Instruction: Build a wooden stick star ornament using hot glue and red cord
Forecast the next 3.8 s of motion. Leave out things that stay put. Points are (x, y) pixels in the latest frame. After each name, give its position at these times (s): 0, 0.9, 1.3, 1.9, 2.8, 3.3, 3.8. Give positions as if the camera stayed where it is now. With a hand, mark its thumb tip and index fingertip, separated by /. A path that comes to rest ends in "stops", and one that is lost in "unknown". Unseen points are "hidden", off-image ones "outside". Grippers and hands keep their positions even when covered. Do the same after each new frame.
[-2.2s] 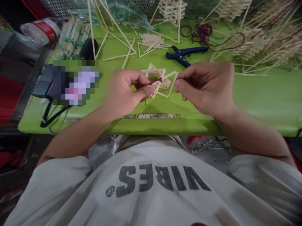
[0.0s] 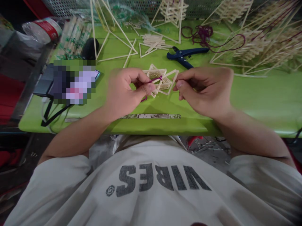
right hand: (170, 86)/(174, 89) (178, 73)/(188, 82) (214, 36)/(207, 73) (168, 81)/(180, 80) (170, 81)/(180, 87) (235, 2)/(234, 36) (247, 139)/(243, 138)

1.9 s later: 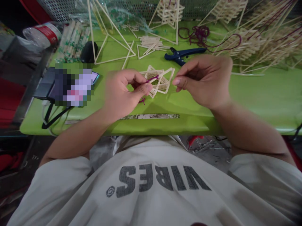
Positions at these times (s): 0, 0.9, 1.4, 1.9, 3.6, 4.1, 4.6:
small wooden stick triangle: (163, 81) (164, 83) (162, 81) (161, 79) (159, 75) (161, 75) hidden
short red cord: (152, 79) (155, 82) (153, 80) (152, 78) (150, 74) (150, 74) hidden
right hand: (165, 82)/(177, 80) (167, 81)/(177, 87) (226, 5)/(227, 37) (245, 137)/(242, 136) unknown

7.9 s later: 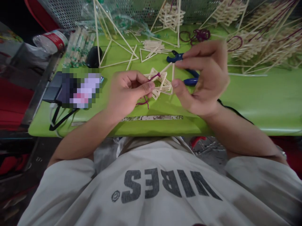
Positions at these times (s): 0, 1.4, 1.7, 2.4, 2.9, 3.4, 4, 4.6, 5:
small wooden stick triangle: (165, 78) (172, 89) (172, 89) (174, 92) (173, 90) (173, 92) (172, 90) (173, 91) (174, 92)
short red cord: (154, 77) (161, 84) stops
left hand: (161, 80)/(150, 88) (168, 87)/(153, 96) (166, 86)/(154, 96) (169, 90)/(154, 97) (170, 89)/(154, 96) (168, 89)/(156, 98) (166, 86)/(156, 96) stops
right hand: (173, 86)/(173, 66) (168, 91)/(166, 85) (169, 90)/(167, 84) (172, 95)/(166, 89) (170, 97)/(166, 85) (169, 94)/(168, 87) (173, 95)/(169, 85) (168, 95)/(161, 91) (170, 95)/(163, 91)

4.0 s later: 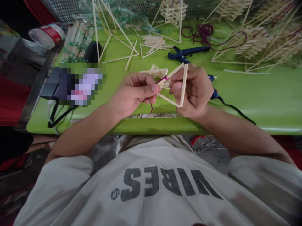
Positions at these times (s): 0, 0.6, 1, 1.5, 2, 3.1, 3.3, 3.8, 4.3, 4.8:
small wooden stick triangle: (174, 86) (174, 87) (175, 89) (175, 88) (175, 89) (175, 91) (176, 93) (176, 93) (176, 94) (177, 97)
short red cord: (162, 80) (163, 80) (163, 82) (163, 81) (163, 82) (163, 83) (164, 85) (164, 85) (165, 87) (165, 89)
left hand: (167, 82)/(156, 93) (169, 81)/(156, 94) (167, 80)/(156, 94) (167, 82)/(156, 94) (169, 82)/(156, 94) (169, 86)/(157, 95) (170, 90)/(157, 97) (169, 91)/(156, 97) (171, 92)/(157, 98) (171, 94)/(157, 99)
right hand: (175, 91)/(171, 82) (169, 92)/(162, 88) (171, 91)/(164, 88) (173, 93)/(167, 91) (170, 92)/(167, 89) (169, 95)/(170, 91) (169, 94)/(169, 91) (167, 100)/(168, 95) (170, 106)/(170, 96) (167, 99)/(167, 95)

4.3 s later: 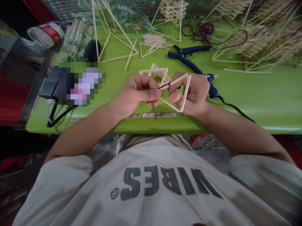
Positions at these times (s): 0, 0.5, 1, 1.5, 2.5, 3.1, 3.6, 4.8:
small wooden stick triangle: (176, 93) (177, 96) (176, 91) (175, 87) (172, 82) (175, 85) (176, 87) (179, 96)
short red cord: (165, 85) (166, 88) (164, 83) (163, 80) (161, 76) (163, 79) (163, 79) (168, 88)
left hand: (171, 91)/(157, 97) (171, 93)/(157, 98) (170, 87)/(154, 96) (170, 82)/(156, 93) (166, 79)/(152, 90) (167, 87)/(155, 93) (166, 84)/(155, 93) (168, 93)/(160, 99)
right hand: (170, 105)/(170, 95) (167, 97)/(168, 94) (166, 99)/(168, 94) (168, 89)/(165, 84) (167, 85)/(165, 85) (165, 85)/(167, 83) (174, 80)/(174, 90) (166, 100)/(165, 90)

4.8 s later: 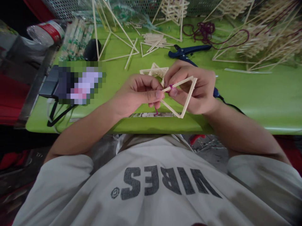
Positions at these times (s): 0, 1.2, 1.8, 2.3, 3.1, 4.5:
small wooden stick triangle: (180, 96) (174, 80) (171, 69) (164, 79) (164, 82) (166, 70)
short red cord: (169, 88) (165, 76) (163, 74) (158, 76) (154, 77) (153, 70)
left hand: (168, 93)/(160, 98) (164, 75)/(157, 85) (158, 82)/(149, 60) (160, 82)/(159, 78) (155, 83)/(149, 86) (153, 76)/(138, 91)
right hand: (166, 100)/(166, 90) (184, 71)/(164, 88) (170, 79)/(170, 88) (161, 97)/(161, 94) (161, 96)/(163, 92) (166, 78)/(172, 88)

